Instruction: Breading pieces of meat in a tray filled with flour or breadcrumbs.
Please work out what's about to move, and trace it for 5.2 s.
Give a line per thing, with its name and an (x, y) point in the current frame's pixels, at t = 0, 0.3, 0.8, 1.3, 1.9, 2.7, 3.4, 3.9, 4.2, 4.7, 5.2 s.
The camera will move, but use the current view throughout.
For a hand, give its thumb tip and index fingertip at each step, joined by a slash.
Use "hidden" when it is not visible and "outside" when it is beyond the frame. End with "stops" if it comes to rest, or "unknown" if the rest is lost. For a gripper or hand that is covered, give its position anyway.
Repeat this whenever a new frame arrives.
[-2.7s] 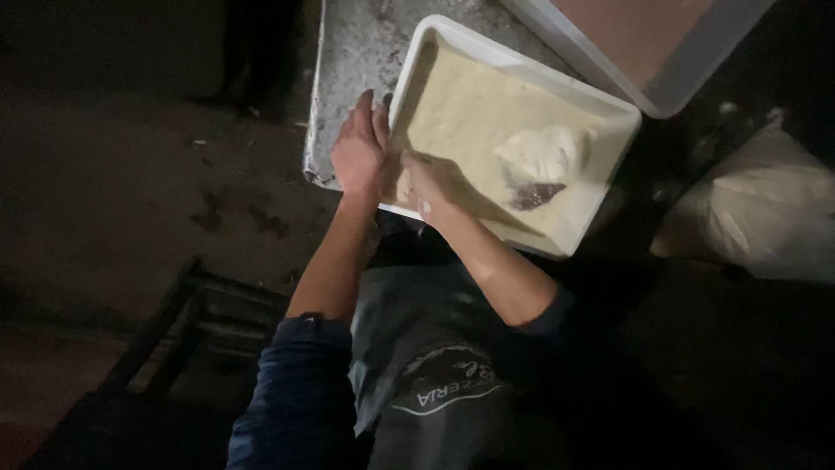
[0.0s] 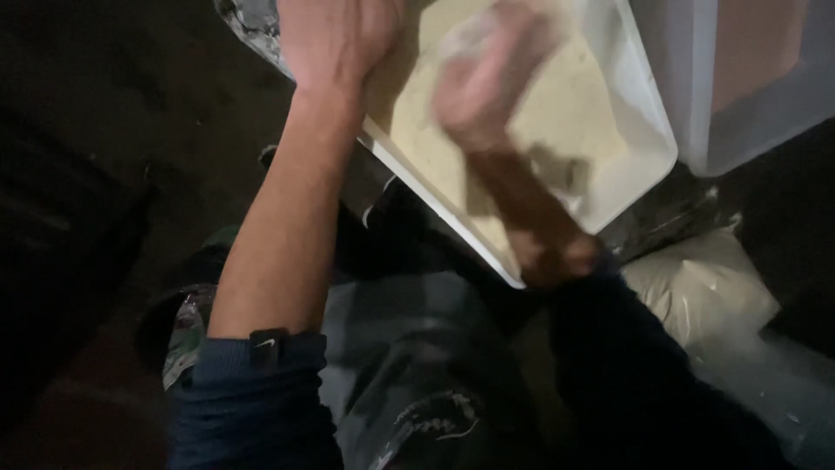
white plastic tray of breadcrumbs: hidden (506, 93) (498, 69) (497, 113) (497, 96) (512, 68) (510, 86) (510, 80) (520, 49) (509, 80) (504, 94)
right hand: (444, 38)/(468, 7) (414, 78)/(412, 80) (490, 44)/(500, 20) (514, 76)/(531, 55) (491, 44)/(499, 27) outside (515, 71)/(488, 86) (426, 84)/(420, 87) (429, 92)/(426, 85) (493, 55)/(499, 36) (541, 20)/(539, 25)

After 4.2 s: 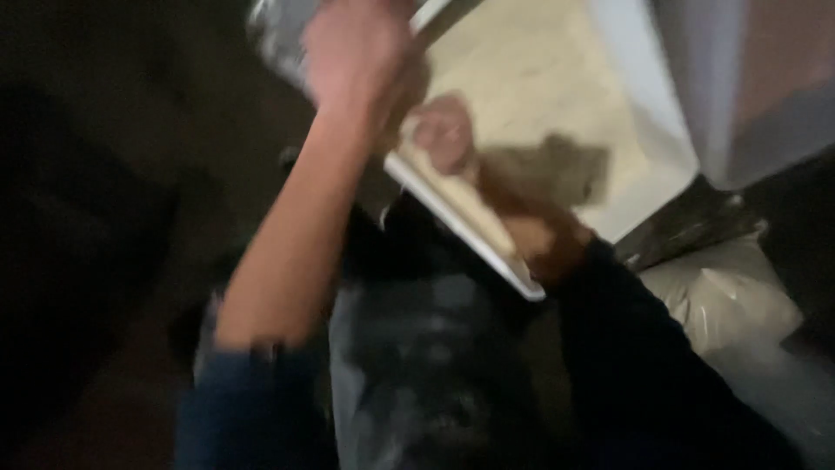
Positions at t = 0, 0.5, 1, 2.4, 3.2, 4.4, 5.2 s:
white plastic tray of breadcrumbs: (532, 111) (522, 137) (519, 149) (525, 168) (523, 151) (526, 154) (521, 179)
left hand: (404, 46)/(399, 7) (398, 41)/(385, 30) (404, 45)/(392, 36) (396, 72)/(387, 65) (404, 56)/(398, 63) (382, 84)/(370, 56) (400, 74)/(386, 61)
right hand: (450, 144)/(447, 137) (508, 112)/(513, 95) (552, 82)/(551, 86) (433, 117)/(444, 106) unknown

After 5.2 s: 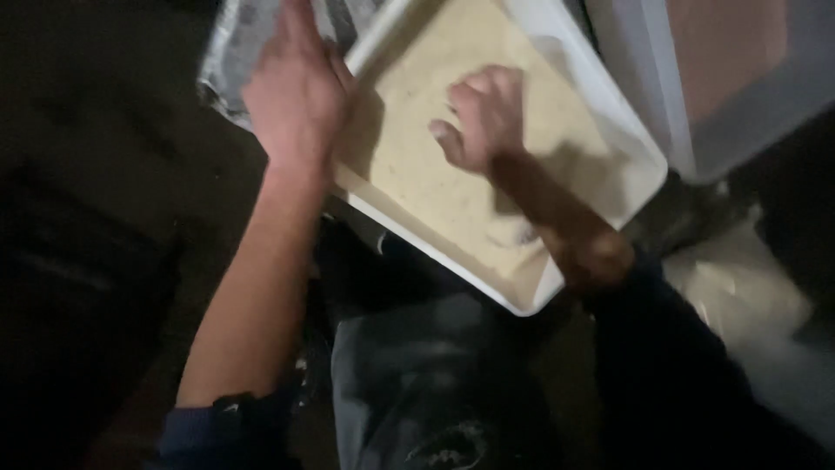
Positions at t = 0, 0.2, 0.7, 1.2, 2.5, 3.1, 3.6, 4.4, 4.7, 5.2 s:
white plastic tray of breadcrumbs: (485, 133) (497, 131) (496, 84) hidden (361, 38) (310, 28) (437, 76) (446, 89) (440, 96) (435, 101)
left hand: (328, 27)/(310, 13) (339, 19)/(320, 14) outside/(311, 2) unknown
right hand: (426, 113)/(453, 83) (419, 96)/(435, 70) (378, 75)/(387, 56) (375, 78)/(386, 50) (548, 11)/outside outside outside (508, 131)/(549, 99) (496, 104)/(535, 89) (504, 89)/(510, 99)

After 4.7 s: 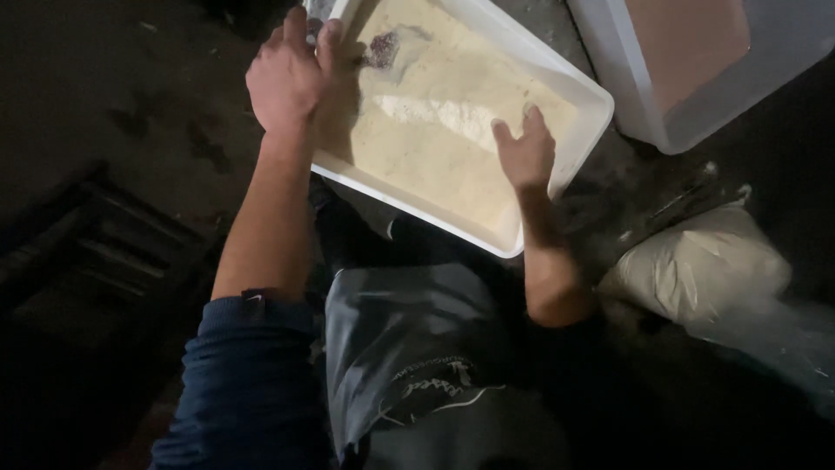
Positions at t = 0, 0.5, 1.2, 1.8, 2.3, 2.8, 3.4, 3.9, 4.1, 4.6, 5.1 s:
white plastic tray of breadcrumbs: (450, 115) (446, 116) (447, 117) (446, 116) (449, 116) (449, 113) (436, 111) (434, 114) (431, 112) (425, 111) (435, 117)
crumb-coated piece of meat: (398, 68) (436, 99) (439, 97) (413, 91) (413, 91) (413, 91) (413, 91) (413, 91) hidden hidden hidden
left hand: (332, 28)/(300, 12) (332, 26)/(302, 9) (331, 24)/(303, 12) (332, 27)/(307, 11) (333, 25)/(309, 12) (331, 27)/(307, 14) (328, 27)/(302, 5) (328, 34)/(310, 31) (325, 30)/(305, 20) (325, 30)/(302, 20) (333, 25)/(314, 31)
right hand: (495, 125)/(525, 114) (501, 115)/(507, 123) (500, 131)/(503, 119) (493, 129)/(507, 116) (389, 156)/(374, 140) (381, 123)/(370, 112) outside outside (409, 28)/(400, 22) (433, 32)/(429, 5) unknown

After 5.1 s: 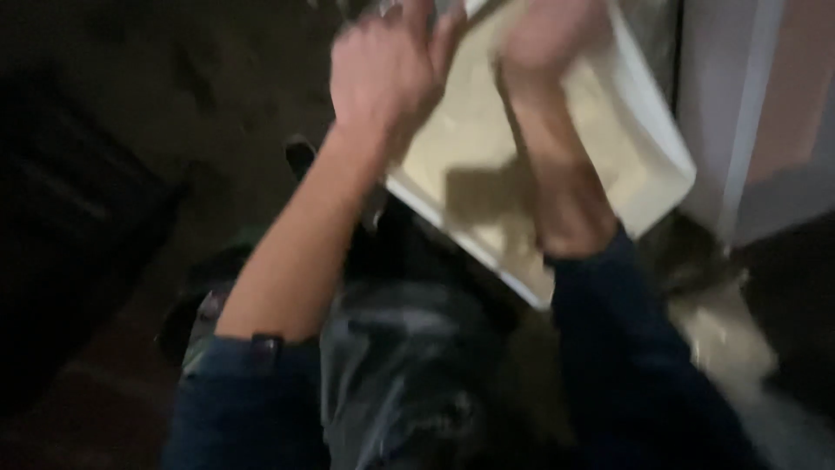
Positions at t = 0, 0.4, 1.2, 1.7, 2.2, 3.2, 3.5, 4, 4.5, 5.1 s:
white plastic tray of breadcrumbs: (532, 141) (536, 118) (542, 81) (524, 131) (527, 152) (529, 110) (529, 138) (526, 132) (534, 124) (532, 121)
left hand: (450, 4)/(416, 1) (448, 3)/outside outside outside (396, 17)/(377, 10) outside outside outside outside outside

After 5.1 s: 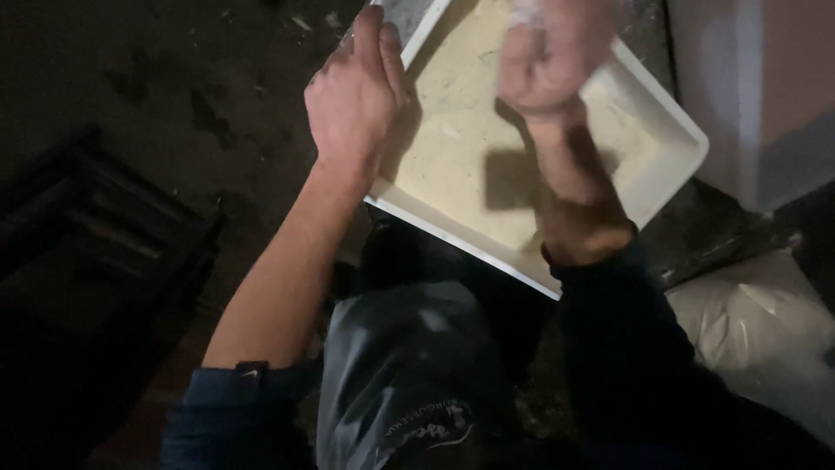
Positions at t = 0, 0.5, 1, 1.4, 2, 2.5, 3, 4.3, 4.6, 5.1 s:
white plastic tray of breadcrumbs: (528, 141) (522, 132) (533, 129) (531, 139) (526, 138) (522, 137) (533, 136) (536, 149) (526, 136) (536, 175)
left hand: (384, 38)/(372, 11) (386, 38)/(375, 15) (382, 24)/(370, 7) (389, 33)/(377, 8) (387, 36)/(376, 20) (388, 51)/(378, 36) (389, 43)/(378, 25) (393, 50)/(381, 32) (389, 51)/(379, 32) (393, 55)/(383, 47)
right hand: (544, 16)/outside (510, 19)/(509, 36) (503, 40)/(500, 62) (570, 88)/(578, 57) (600, 73)/(593, 75) (464, 84)/(467, 114) (445, 115)/(450, 137) (456, 56)/(455, 36) (448, 89)/(441, 84) (435, 105)/(437, 85)

